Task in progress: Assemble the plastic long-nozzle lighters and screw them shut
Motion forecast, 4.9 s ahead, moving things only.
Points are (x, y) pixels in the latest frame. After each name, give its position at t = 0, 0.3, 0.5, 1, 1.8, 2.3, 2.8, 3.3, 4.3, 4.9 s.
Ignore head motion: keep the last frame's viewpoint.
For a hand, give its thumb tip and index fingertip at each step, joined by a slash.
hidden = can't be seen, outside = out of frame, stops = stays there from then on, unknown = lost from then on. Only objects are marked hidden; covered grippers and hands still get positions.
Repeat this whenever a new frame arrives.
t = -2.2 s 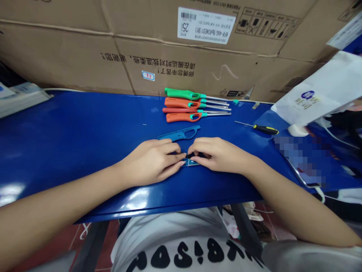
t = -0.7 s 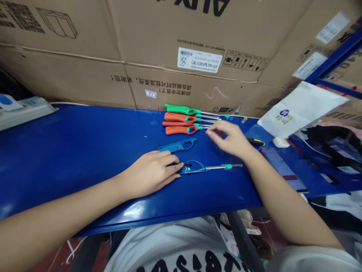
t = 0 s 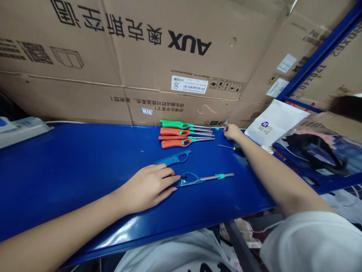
blue lighter body with metal nozzle: (189, 181) (189, 182) (190, 182) (190, 184) (192, 184) (179, 185) (179, 185) (179, 185) (182, 185) (181, 185)
teal plastic trigger: (217, 128) (217, 128) (218, 129) (211, 136) (185, 162) (183, 174) (176, 177) (179, 174) (184, 180) (182, 180)
left hand: (176, 188)/(181, 181) (176, 189)/(183, 181) (176, 189)/(182, 182) (175, 190)/(183, 182) (174, 178)/(186, 169) (174, 178)/(183, 172) (179, 173)/(176, 166) (179, 178)/(182, 172) (176, 188)/(182, 182) (174, 189)/(180, 182)

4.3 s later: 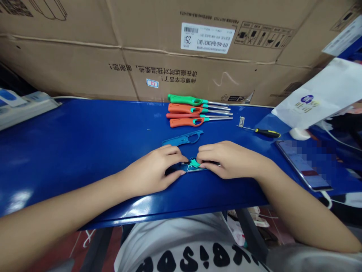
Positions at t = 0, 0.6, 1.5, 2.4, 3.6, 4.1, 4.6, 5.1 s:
blue lighter body with metal nozzle: (191, 168) (190, 168) (189, 168) (190, 166) (196, 160) (196, 161) (187, 164) (187, 164)
small clear gas reservoir: (242, 121) (242, 121) (242, 121) (242, 121) (240, 116) (242, 115) (184, 150) (182, 148)
left hand: (184, 170)/(191, 164) (182, 171)/(188, 164) (182, 170)/(193, 161) (182, 169)/(193, 160) (182, 166)/(190, 153) (181, 164)/(189, 152) (189, 157)/(194, 138) (185, 151)/(183, 150)
right hand: (204, 165)/(205, 170) (200, 165)/(203, 169) (201, 164)/(202, 170) (194, 163)/(197, 164) (234, 118)/(233, 114) (241, 116)/(243, 111) (186, 157)/(185, 154) (192, 153)/(189, 154)

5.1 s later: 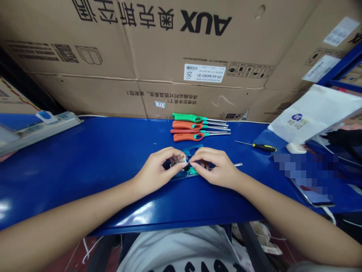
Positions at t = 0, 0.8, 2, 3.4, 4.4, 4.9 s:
small clear gas reservoir: (184, 160) (183, 162) (186, 170) (188, 172) stops
left hand: (187, 163)/(185, 162) (187, 167)/(183, 165) (190, 168)/(187, 179) (190, 172)/(191, 179) stops
right hand: (192, 165)/(190, 166) (191, 168)/(192, 170) (192, 177)/(198, 181) (193, 178)/(197, 180) stops

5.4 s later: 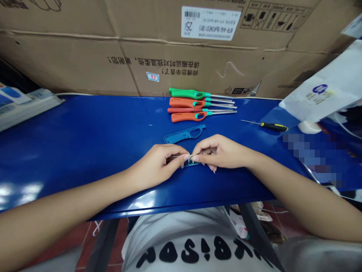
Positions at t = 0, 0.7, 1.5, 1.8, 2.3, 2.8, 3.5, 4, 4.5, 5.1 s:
left hand: (189, 157)/(190, 163) (190, 155)/(190, 161) (188, 151)/(187, 159) (188, 151)/(186, 160) (187, 152)/(186, 159) (188, 151)/(186, 158) (187, 151)/(185, 159) (188, 152)/(187, 159) (183, 152)/(185, 156) (182, 156)/(184, 157)
right hand: (191, 162)/(194, 164) (190, 160)/(194, 162) (189, 152)/(193, 154) (188, 153)/(193, 154) (188, 154)/(193, 154) (188, 153)/(191, 153) (188, 153)/(191, 153) (187, 155)/(190, 154) (194, 163)/(187, 153) (195, 162)/(190, 153)

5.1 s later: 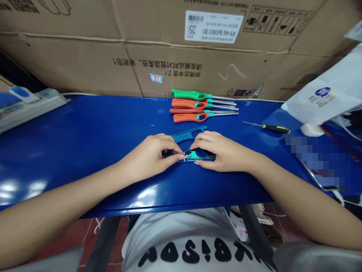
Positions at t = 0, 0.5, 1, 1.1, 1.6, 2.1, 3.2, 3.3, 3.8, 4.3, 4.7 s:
left hand: (184, 156)/(186, 157) (183, 154)/(183, 156) (180, 158)/(181, 158) (181, 158)/(181, 157) (178, 159)/(180, 160) (181, 156)/(182, 157) (180, 160)/(183, 157) (180, 160)/(182, 157) (183, 157)/(186, 151) (183, 160)/(195, 158) (183, 159)/(195, 155)
right hand: (196, 162)/(191, 153) (197, 163)/(191, 154) (198, 162)/(192, 153) (198, 161)/(192, 152) (196, 164)/(192, 154) (197, 161)/(192, 153) (191, 152)/(192, 151) (191, 152)/(192, 151) (205, 153)/(204, 153) (213, 153)/(206, 155) (212, 149)/(208, 151)

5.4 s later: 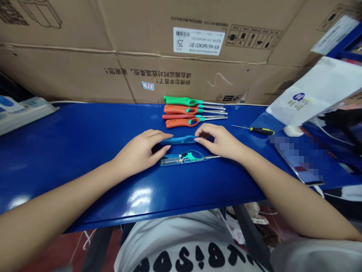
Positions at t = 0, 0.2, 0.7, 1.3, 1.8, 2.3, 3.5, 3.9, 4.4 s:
blue lighter body with metal nozzle: (189, 159) (189, 159) (189, 159) (189, 159) (187, 160) (186, 160) (186, 162) (184, 161) (183, 154)
blue lighter cover shell: (180, 140) (180, 141) (183, 149) (181, 150) (181, 156) (181, 156) (180, 158) (179, 157) (178, 151)
teal plastic trigger: (190, 156) (190, 156) (190, 156) (190, 156) (188, 153) (188, 153) (188, 155) (186, 154) (184, 148)
left hand: (170, 146)/(174, 138) (169, 147)/(174, 134) (176, 159)/(177, 149) (169, 160)/(170, 150) (168, 164)/(170, 155) (169, 164)/(171, 155) (168, 165)/(171, 158) (167, 165)/(167, 161) (167, 158)/(165, 153)
right hand: (196, 140)/(197, 140) (196, 142)/(198, 140) (204, 160)/(212, 156) (199, 154)/(205, 150) (203, 158)/(207, 155) (205, 158)/(208, 157) (204, 161)/(211, 161) (198, 159)/(208, 160) (195, 154)/(200, 151)

